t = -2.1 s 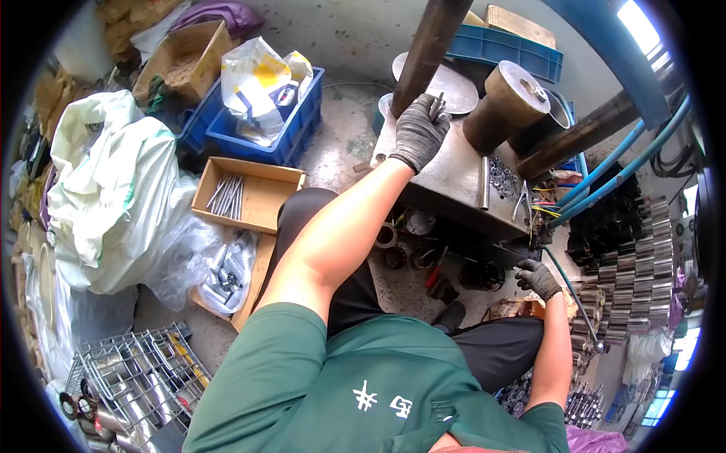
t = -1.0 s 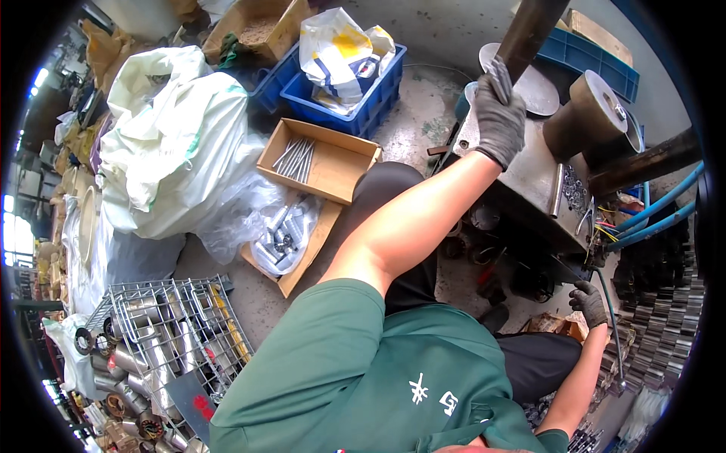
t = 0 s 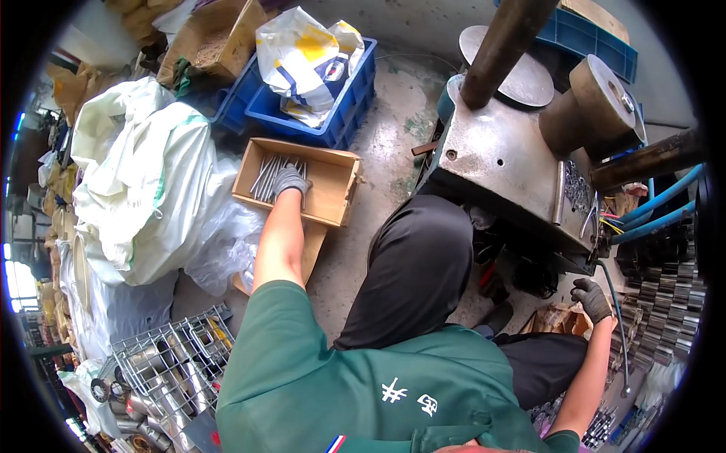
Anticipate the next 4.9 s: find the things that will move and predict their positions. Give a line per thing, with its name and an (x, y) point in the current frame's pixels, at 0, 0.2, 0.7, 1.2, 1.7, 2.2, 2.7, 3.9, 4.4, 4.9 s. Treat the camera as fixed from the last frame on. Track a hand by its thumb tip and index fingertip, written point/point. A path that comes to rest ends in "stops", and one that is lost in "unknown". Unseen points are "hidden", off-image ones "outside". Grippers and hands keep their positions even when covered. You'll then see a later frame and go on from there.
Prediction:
left hand: (307, 184)/(290, 167) (306, 188)/(283, 166) (294, 171)/(284, 174) (362, 91)/(363, 71) (428, 91)/(434, 78) (407, 81)/(410, 71) (413, 90)/(418, 78) (396, 102)/(403, 94) (411, 109)/(418, 103) (409, 105)/(415, 97)
right hand: (575, 293)/(574, 283) (572, 291)/(570, 281) (581, 308)/(580, 301) (522, 346)/(527, 347) (505, 316)/(512, 318) (516, 326)/(525, 326) (521, 320)/(533, 327) (528, 337)/(534, 335) (529, 332)/(531, 332) (533, 340)/(539, 341)

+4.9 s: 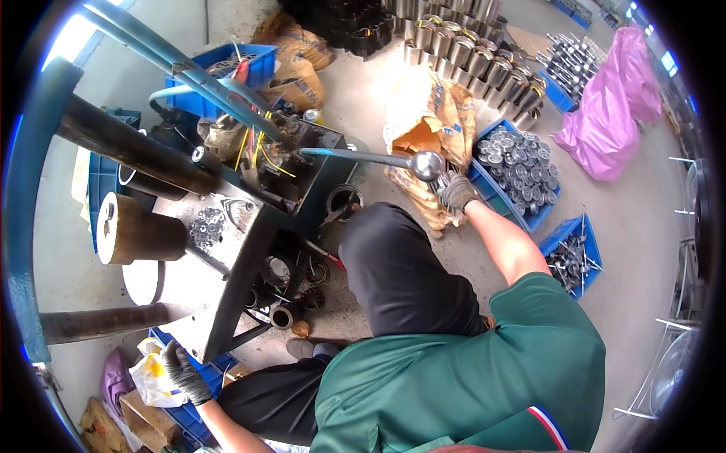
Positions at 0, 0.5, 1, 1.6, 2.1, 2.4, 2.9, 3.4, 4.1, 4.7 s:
large bundle of steel rods: (445, 181) (461, 187) (196, 294) (158, 300) (181, 284) (191, 265) (188, 273) (183, 286) stops
metal circlip pliers: (233, 204) (233, 204) (233, 204) (233, 204) (233, 204) (233, 204) (233, 204) (233, 204) (234, 190) (222, 163)
steel rod: hidden hidden hidden hidden hidden hidden hidden hidden (175, 309) (165, 326)
left hand: (178, 350)/(173, 343) (192, 328)/(185, 317) (167, 363)/(160, 293) (121, 310)/(123, 281) (132, 299)/(132, 285) (174, 268)/(173, 260) (181, 266)/(179, 258) (190, 300)/(179, 293) (183, 314)/(179, 312) (156, 328)/(142, 324)
right hand: (436, 190)/(442, 178) (466, 217)/(461, 191) (240, 323)/(212, 287) (172, 303)/(167, 293) (181, 290)/(177, 278) (185, 266)/(190, 261) (180, 245)/(177, 232) (233, 189)/(230, 179) (222, 193)/(227, 176) (216, 147)/(210, 163)

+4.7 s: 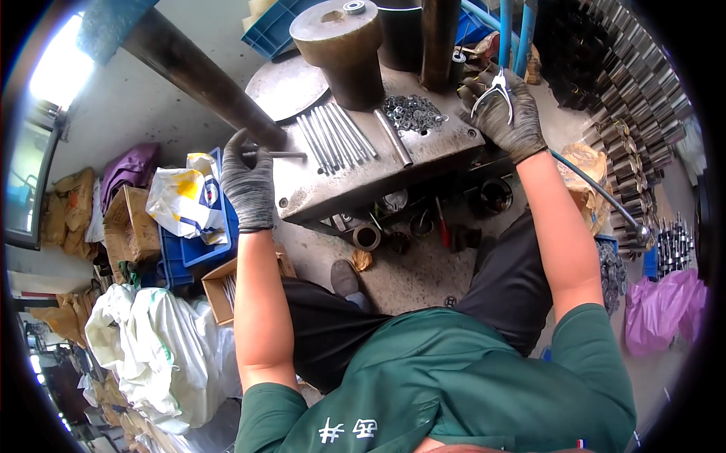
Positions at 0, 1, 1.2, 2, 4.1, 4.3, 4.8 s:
metal circlip pliers: (498, 87) (453, 158) (462, 139) (436, 147) (444, 164) (434, 179) (431, 184)
steel rod: (276, 154) (270, 134) (283, 135) (382, 153) (396, 168) (406, 169) (410, 165)
left hand: (262, 148)/(250, 132) (282, 132)/(289, 128) (301, 134)/(307, 130) (407, 162)/(406, 163) (396, 186)/(394, 164) (402, 192)/(403, 163) (388, 181)/(403, 169)
right hand: (501, 72)/(481, 76) (453, 159)/(456, 152) (453, 154)/(457, 148) (419, 161)/(420, 156) (460, 183)/(441, 155) (452, 199)/(429, 170) (450, 206)/(426, 176)

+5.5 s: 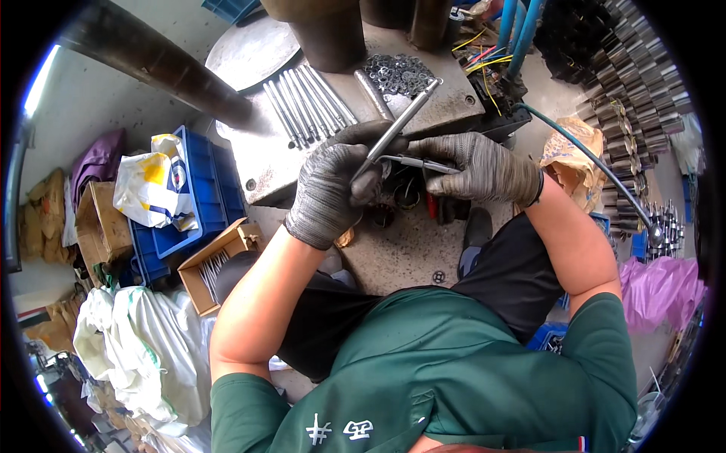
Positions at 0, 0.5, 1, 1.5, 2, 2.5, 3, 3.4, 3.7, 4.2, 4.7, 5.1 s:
metal circlip pliers: (422, 164) (460, 111) (448, 109) (455, 113) (449, 117) (440, 124) (449, 120) (433, 129) (404, 130) (402, 134) (417, 127) (440, 108)
steel rod: (396, 129) (342, 108) (321, 98) (330, 105) (341, 117) (388, 125) (394, 126) (357, 116) (312, 117) (321, 115) (335, 111) (372, 122)
left hand: (359, 147)/(387, 129) (332, 132)/(349, 97) (327, 123)/(345, 102) (333, 138)/(351, 109) (350, 137)/(360, 116) (404, 147)/(403, 140) (404, 147)/(403, 143) (380, 134)/(379, 135) (343, 122)/(351, 125) (351, 130)/(349, 131) (358, 134)/(362, 129) (358, 144)/(366, 124)
right hand: (434, 183)/(405, 138) (469, 121)/(464, 107) (460, 112)/(453, 95) (461, 119)/(454, 102) (442, 132)/(449, 124) (413, 156)/(418, 144) (421, 147)/(422, 136) (421, 135)/(406, 133) (430, 165)/(407, 118) (436, 153)/(403, 114) (443, 146)/(415, 110) (456, 130)/(443, 90)

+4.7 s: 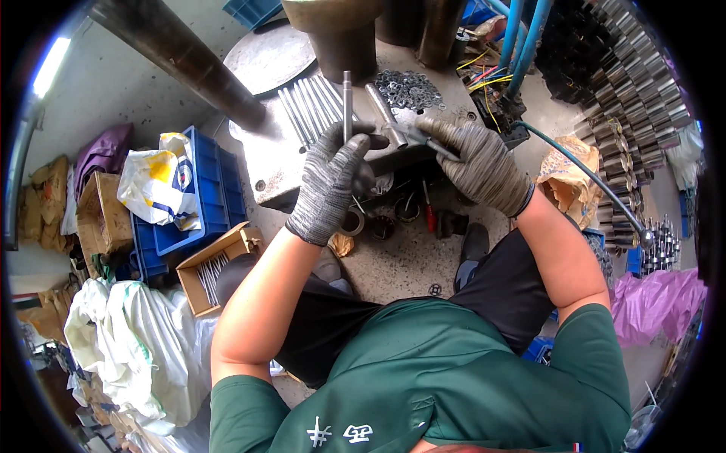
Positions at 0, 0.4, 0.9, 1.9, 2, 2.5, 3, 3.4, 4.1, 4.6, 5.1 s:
metal circlip pliers: (422, 138) (444, 121) (433, 166) (429, 158) (442, 143) (461, 112) (463, 121) (447, 130) (471, 113) (483, 88) (478, 106)
steel rod: (347, 119) (381, 131) (399, 152) (356, 148) (314, 130) (261, 127) (266, 122) (263, 123) (263, 127) (258, 145) (258, 145)
steel rod: hidden hidden hidden hidden hidden hidden (291, 115) (277, 120) (288, 120) (259, 125) (277, 114)
left hand: (368, 141)/(372, 138) (367, 151)/(375, 134) (381, 160)/(391, 149) (353, 145)/(374, 142) (326, 142)/(335, 133) (266, 145)/(269, 136) (297, 135)/(287, 121) (289, 141)/(280, 119) (295, 151)/(276, 129) (232, 128)/(221, 103) (298, 123)/(295, 119)
right hand: (446, 156)/(421, 122) (459, 142)/(447, 105) (451, 185)/(425, 150) (448, 193)/(418, 167) (453, 180)/(428, 155) (458, 138)/(453, 119) (469, 125)/(463, 114) (454, 129)/(450, 119) (463, 121)/(472, 116) (461, 95)/(463, 90) (451, 116)/(454, 109)

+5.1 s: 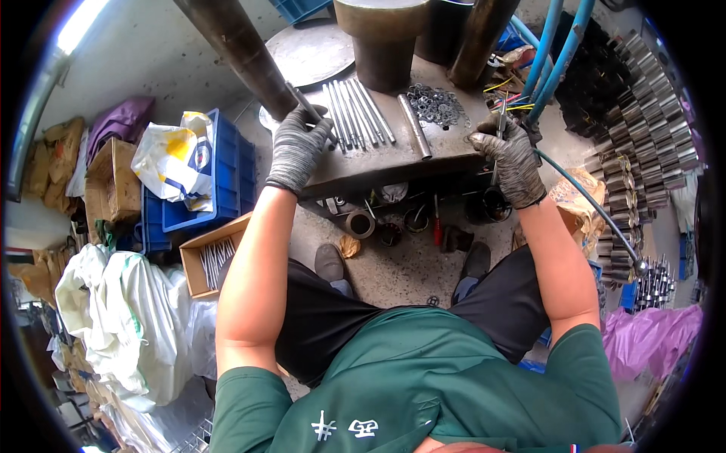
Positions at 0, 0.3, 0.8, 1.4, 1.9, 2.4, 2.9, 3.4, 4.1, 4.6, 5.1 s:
metal circlip pliers: (500, 129) (486, 139) (469, 151) (432, 158) (430, 163) (462, 134) (470, 163) (439, 190) (430, 189) (480, 167) (476, 157)
steel rod: (310, 110) (354, 118) (411, 135) (359, 128) (367, 130) (393, 132) (418, 154) (423, 164) (412, 149) (372, 131) (390, 129)
left hand: (329, 121)/(326, 117) (372, 132)/(378, 131) (429, 158)/(429, 164) (379, 141)/(387, 148) (387, 145)/(388, 150) (382, 150)/(395, 148) (395, 167)/(397, 154) (396, 176)/(413, 160) (382, 157)/(407, 142) (375, 147)/(378, 117) (386, 150)/(395, 128)
right hand: (475, 135)/(478, 130) (459, 151)/(460, 141) (444, 161)/(443, 157) (461, 179)/(435, 144) (460, 175)/(432, 145) (469, 159)/(463, 124) (481, 191)/(462, 155) (456, 212)/(432, 177) (448, 222)/(413, 187) (486, 173)/(485, 161) (481, 162)/(482, 151)

